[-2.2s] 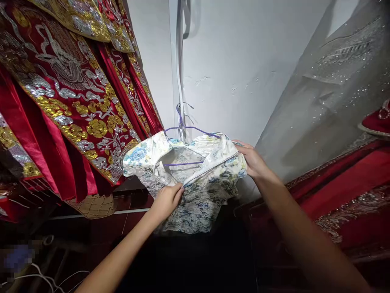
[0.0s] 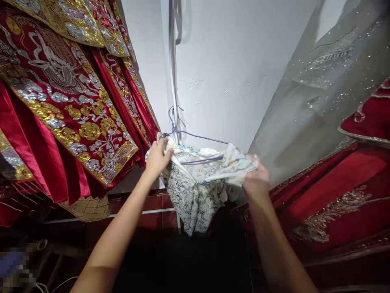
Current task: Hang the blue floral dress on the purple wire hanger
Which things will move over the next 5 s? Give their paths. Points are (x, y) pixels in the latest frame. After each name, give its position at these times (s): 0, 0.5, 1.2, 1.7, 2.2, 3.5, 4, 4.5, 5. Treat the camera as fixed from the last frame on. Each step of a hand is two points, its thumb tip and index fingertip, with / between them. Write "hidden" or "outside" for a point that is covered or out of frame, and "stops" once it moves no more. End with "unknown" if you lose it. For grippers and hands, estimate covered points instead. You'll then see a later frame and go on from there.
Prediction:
blue floral dress: (198, 181) (168, 205) (193, 208) (176, 192) (178, 193) (189, 170) (174, 238) (179, 179) (178, 180)
purple wire hanger: (192, 145) (181, 146) (181, 146) (181, 146) (186, 147) (166, 129) (167, 183) (192, 140) (179, 144)
left hand: (171, 152)/(170, 143) (144, 184)/(141, 178) (177, 199)/(173, 211) (141, 187)/(140, 191) (151, 152)/(154, 150) (151, 139)/(149, 139) (183, 159)/(189, 163) (146, 167)/(162, 170) (159, 190)/(156, 186)
right hand: (247, 160)/(243, 161) (188, 187)/(181, 190) (185, 183)/(184, 181) (190, 158)/(186, 159) (195, 162)/(192, 163) (235, 127)/(209, 135) (180, 192)/(183, 162) (207, 160)/(214, 136) (198, 181)/(202, 166)

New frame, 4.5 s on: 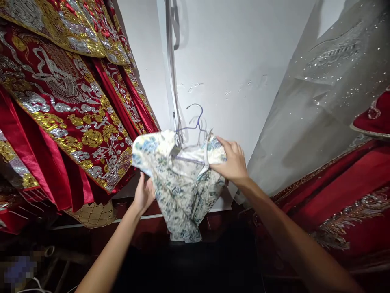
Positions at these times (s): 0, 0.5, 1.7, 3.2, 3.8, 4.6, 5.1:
blue floral dress: (182, 183) (181, 184) (191, 182) (174, 178) (201, 185) (182, 226) (178, 211)
purple wire hanger: (194, 142) (181, 147) (182, 146) (171, 150) (175, 150) stops
left hand: (148, 171)/(164, 174) (162, 194)/(159, 190) (190, 216)/(190, 218) (114, 161)/(118, 159) (170, 191)/(170, 191) (182, 209)/(187, 197) (156, 216)/(152, 227)
right hand: (210, 162)/(216, 138) (201, 185)/(205, 169) (190, 210)/(188, 217) (181, 191)/(183, 199) (191, 207)/(192, 216) (193, 204)/(186, 208) (190, 162)/(192, 167)

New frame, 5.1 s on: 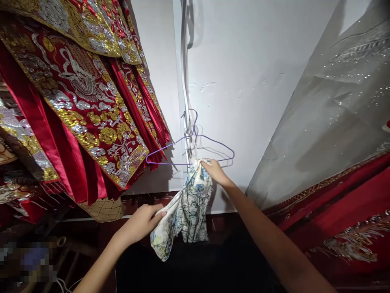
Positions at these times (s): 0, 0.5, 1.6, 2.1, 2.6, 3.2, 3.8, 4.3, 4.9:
blue floral dress: (188, 210) (196, 196) (203, 188) (201, 187) (215, 190) (178, 212) (190, 181) (200, 179) (192, 184)
purple wire hanger: (191, 151) (216, 151) (198, 144) (194, 142) (216, 131) (177, 184) (181, 143) (184, 142) (190, 149)
left hand: (166, 214)/(162, 224) (165, 164)/(162, 169) (160, 151)/(161, 152) (167, 148)/(163, 141) (185, 143)/(189, 139) (172, 170)/(163, 176) (192, 189)/(191, 189) (198, 194)/(201, 199) (194, 201)/(186, 197)
right hand: (200, 162)/(201, 167) (221, 170)/(229, 176) (238, 159)/(234, 161) unknown

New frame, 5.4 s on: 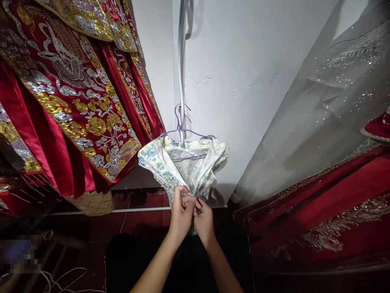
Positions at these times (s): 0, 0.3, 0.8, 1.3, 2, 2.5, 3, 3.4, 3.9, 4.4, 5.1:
blue floral dress: (184, 171) (193, 176) (192, 180) (195, 177) (179, 194) (170, 210) (211, 217) (195, 210) (179, 201) (181, 192) (187, 187)
left hand: (196, 197)/(187, 194) (184, 143)/(170, 141) (190, 148)/(183, 144) (193, 172)/(192, 156) (148, 165)/(145, 156) (187, 217)/(185, 205) (185, 223)/(192, 208) (179, 211)/(183, 209) (157, 208)/(152, 214) (146, 175)/(145, 179) (152, 153)/(159, 147)
right hand: (189, 206)/(188, 205) (192, 204)/(193, 208) (198, 154)/(194, 145) (230, 133)/(226, 138) (218, 188)/(216, 183) (187, 186)/(182, 201) (204, 202)/(205, 200) (203, 187)/(199, 187) (190, 165)/(185, 159) (201, 164)/(198, 167) (221, 162)/(222, 137)

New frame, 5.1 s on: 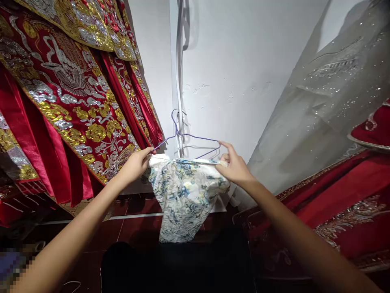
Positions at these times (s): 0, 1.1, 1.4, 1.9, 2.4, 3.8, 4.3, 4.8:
blue floral dress: (186, 191) (192, 182) (189, 180) (154, 227) (190, 189) (181, 179) (175, 181) (183, 178)
purple wire hanger: (184, 146) (179, 138) (160, 132) (163, 184) (198, 145) (186, 149) stops
left hand: (151, 158)/(158, 151) (149, 151)/(151, 151) (143, 139)/(146, 143) (164, 192)/(167, 200) (136, 157)/(134, 146) (179, 194)/(180, 206) (180, 200)/(180, 213) (184, 205)/(181, 200)
right hand: (219, 165)/(219, 141) (234, 142)/(221, 146) (219, 130)/(205, 137) (192, 190)/(188, 175) (239, 152)/(231, 153) (201, 194)/(196, 199) (187, 200)/(183, 206) (185, 204)/(184, 215)

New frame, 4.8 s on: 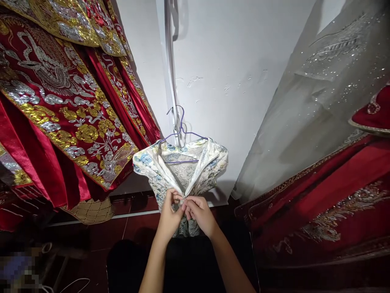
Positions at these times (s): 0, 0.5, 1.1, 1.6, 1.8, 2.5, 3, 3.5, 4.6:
blue floral dress: (181, 175) (187, 176) (185, 180) (183, 173) (197, 173) (193, 220) (189, 196) (187, 199) (173, 197)
purple wire hanger: (181, 145) (181, 145) (181, 145) (181, 145) (181, 145) (181, 145) (181, 145) (181, 145) (192, 153)
left hand: (183, 203)/(180, 198) (193, 205)/(193, 210) (180, 147)/(182, 148) unknown
right hand: (184, 201)/(183, 212) (192, 145)/(189, 151) (185, 158)/(185, 166) (180, 190)/(179, 198) (190, 190)/(187, 199) (188, 199)/(180, 200) (190, 149)/(184, 147) (192, 161)/(189, 159) (196, 177)/(196, 178)

